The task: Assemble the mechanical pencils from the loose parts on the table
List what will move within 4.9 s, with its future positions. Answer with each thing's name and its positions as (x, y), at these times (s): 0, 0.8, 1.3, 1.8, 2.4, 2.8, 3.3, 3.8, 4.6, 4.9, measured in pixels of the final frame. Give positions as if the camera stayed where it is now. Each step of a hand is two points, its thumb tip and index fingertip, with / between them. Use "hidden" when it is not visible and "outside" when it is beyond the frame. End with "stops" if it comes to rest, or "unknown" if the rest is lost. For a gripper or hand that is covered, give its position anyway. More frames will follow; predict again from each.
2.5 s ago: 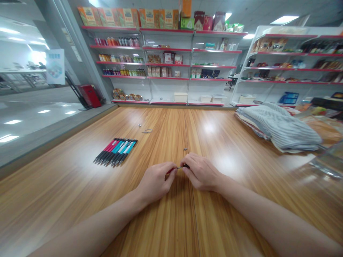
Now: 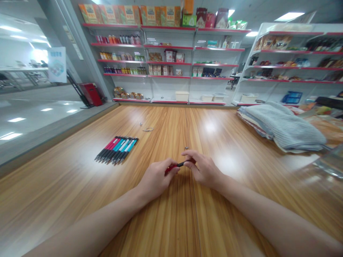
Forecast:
red mechanical pencil barrel: (170, 168) (169, 168) (167, 162) (166, 163) (167, 163) (166, 164) (166, 164) (166, 165) (174, 171) hidden
black pencil grip sleeve: (182, 163) (180, 161) (177, 155) (176, 154) (178, 153) (180, 159) (173, 153) (178, 156) (184, 167) (185, 168)
small metal pencil tip: (186, 148) (177, 146) (166, 145) (148, 144) (148, 144) (147, 141) hidden hidden hidden hidden
left hand: (178, 169)/(178, 168) (176, 167)/(176, 169) (173, 160)/(172, 167) (171, 158)/(171, 165) (174, 159)/(174, 157) (172, 164)/(174, 169) (167, 157)/(170, 163) (177, 160)/(176, 165) (182, 170)/(180, 170) (181, 172)/(179, 175)
right hand: (188, 164)/(183, 157) (191, 159)/(184, 151) (177, 154)/(171, 146) (185, 162)/(178, 160) (174, 165)/(168, 155) (147, 154)/(144, 143) (184, 184)/(179, 163) (197, 172)/(188, 171) (195, 172)/(192, 172) (195, 171)/(192, 173)

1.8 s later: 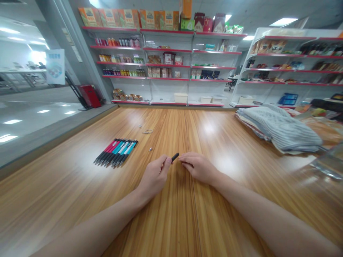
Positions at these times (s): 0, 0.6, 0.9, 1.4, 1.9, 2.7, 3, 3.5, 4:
red mechanical pencil barrel: (166, 165) (166, 165) (166, 166) (166, 167) (166, 167) (173, 173) hidden hidden hidden
black pencil grip sleeve: (175, 156) (177, 155) (180, 161) (172, 155) (178, 158) (184, 169) (185, 170) (186, 175) (186, 175)
left hand: (170, 160)/(171, 167) (174, 161)/(174, 160) (172, 166)/(174, 172) (167, 160)/(170, 166) (176, 163)/(176, 168) (182, 173)/(180, 173) (181, 174)/(179, 178) (184, 179)/(178, 183) (183, 178)/(176, 184)
right hand: (185, 164)/(178, 162) (174, 168)/(167, 157) (147, 156)/(143, 145) (184, 186)/(179, 165) (196, 174)/(188, 173) (195, 174)/(192, 174) (195, 173)/(192, 175) (195, 176)/(189, 175) (194, 178)/(188, 175)

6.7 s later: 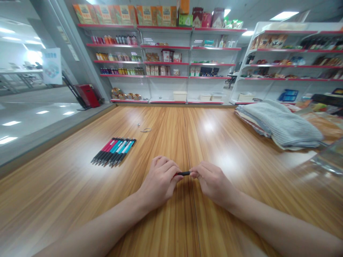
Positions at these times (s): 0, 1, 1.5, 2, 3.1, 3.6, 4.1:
red mechanical pencil barrel: (176, 173) (182, 163) (180, 164) (174, 160) (55, 155) (82, 148) hidden
black pencil grip sleeve: (185, 173) (198, 162) (196, 163) (189, 164) (46, 163) hidden hidden
left hand: (181, 175)/(182, 177) (175, 164)/(176, 166) (171, 159)/(173, 164) (169, 157)/(168, 158) (55, 164)/(57, 158) (80, 152)/(78, 151) unknown
right hand: (195, 173)/(193, 177) (206, 160)/(210, 172) (204, 161)/(208, 174) (197, 168)/(202, 178) (125, 254)/(126, 212) outside outside

